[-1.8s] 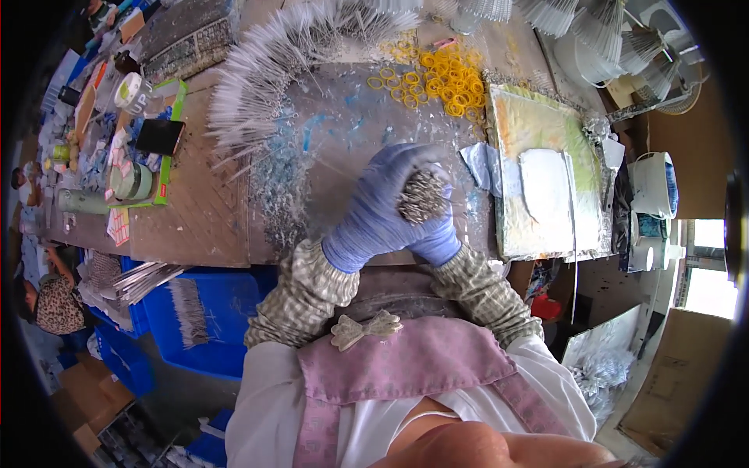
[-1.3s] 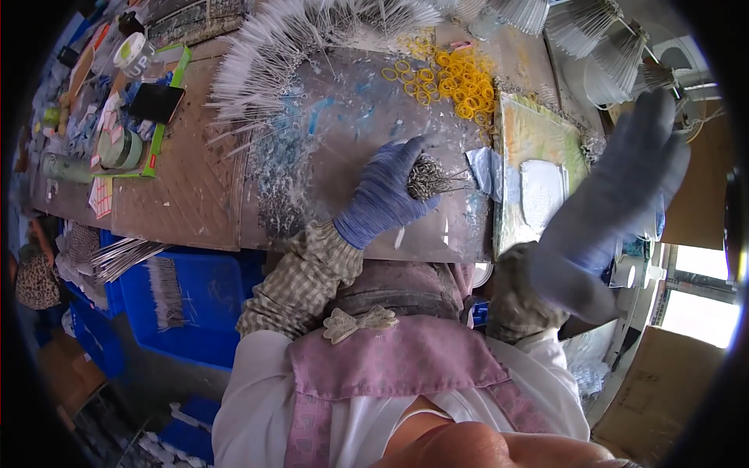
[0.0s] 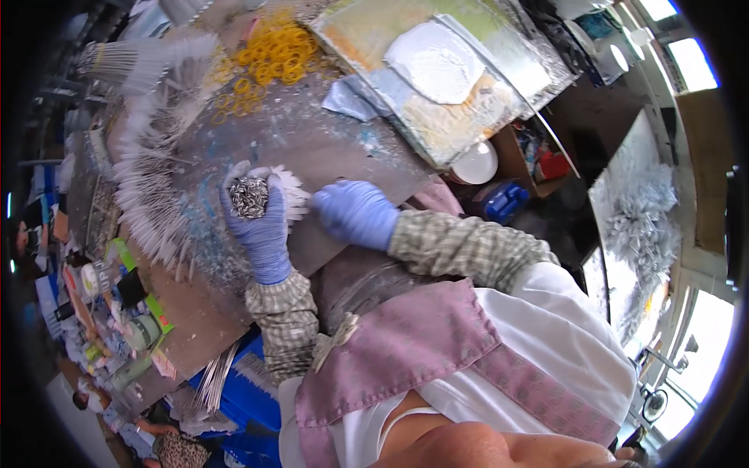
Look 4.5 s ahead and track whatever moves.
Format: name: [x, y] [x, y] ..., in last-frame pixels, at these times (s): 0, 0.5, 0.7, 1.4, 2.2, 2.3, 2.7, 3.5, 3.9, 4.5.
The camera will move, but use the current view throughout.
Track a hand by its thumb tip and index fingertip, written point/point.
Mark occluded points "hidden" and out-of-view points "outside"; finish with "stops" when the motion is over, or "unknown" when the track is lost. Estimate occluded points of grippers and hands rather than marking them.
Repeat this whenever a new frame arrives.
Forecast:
bundle of thin wire-handled white brushes: [253, 197] [261, 211] [298, 193] [325, 204] [297, 179] [293, 179] [296, 179] [300, 183] [276, 184] [295, 185]
single thin white brush: hidden hidden hidden hidden hidden hidden hidden hidden [275, 117] [230, 133]
left hand: [273, 178]/[243, 165] [297, 202]/[248, 175] [334, 230]/[269, 171] [340, 230]/[284, 181] [322, 221]/[293, 187] [316, 217]/[292, 188] [314, 218]/[295, 187] [288, 227]/[266, 204] [313, 220]/[270, 172] [334, 217]/[271, 165]
right hand: [320, 218]/[321, 204] [293, 251]/[257, 169] [317, 227]/[282, 165] [337, 229]/[306, 171] [316, 217]/[302, 169] [307, 211]/[295, 166] [312, 204]/[303, 168] [335, 182]/[319, 147] [284, 224]/[259, 166] [310, 232]/[277, 170]

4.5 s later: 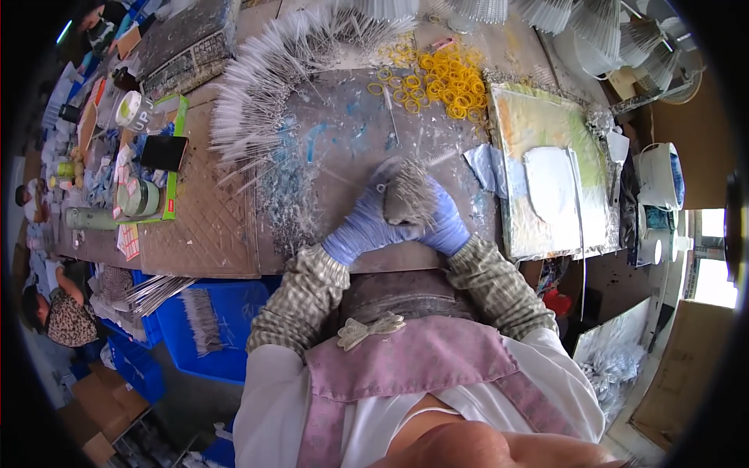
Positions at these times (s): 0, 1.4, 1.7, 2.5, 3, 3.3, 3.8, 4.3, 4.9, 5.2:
bundle of thin wire-handled white brushes: [406, 194] [344, 213] [347, 201] [347, 189] [419, 232] [409, 230] [403, 197] [413, 224] [407, 204] [404, 191]
single thin white brush: [438, 160] [404, 202] hidden hidden hidden hidden hidden hidden hidden hidden
left hand: [418, 242]/[399, 165] [346, 216]/[338, 171] [352, 195]/[341, 167] [375, 207]/[339, 157] [434, 262]/[426, 194] [419, 241]/[408, 180] [425, 224]/[416, 175] [419, 240]/[410, 166] [414, 239]/[397, 175] [406, 237]/[391, 194]
right hand: [388, 238]/[399, 172] [427, 205]/[423, 200] [428, 185]/[420, 175] [370, 212]/[370, 127] [414, 218]/[420, 177] [399, 247]/[421, 192] [397, 250]/[383, 184] [402, 234]/[415, 175] [399, 244]/[409, 181] [408, 225]/[416, 180]

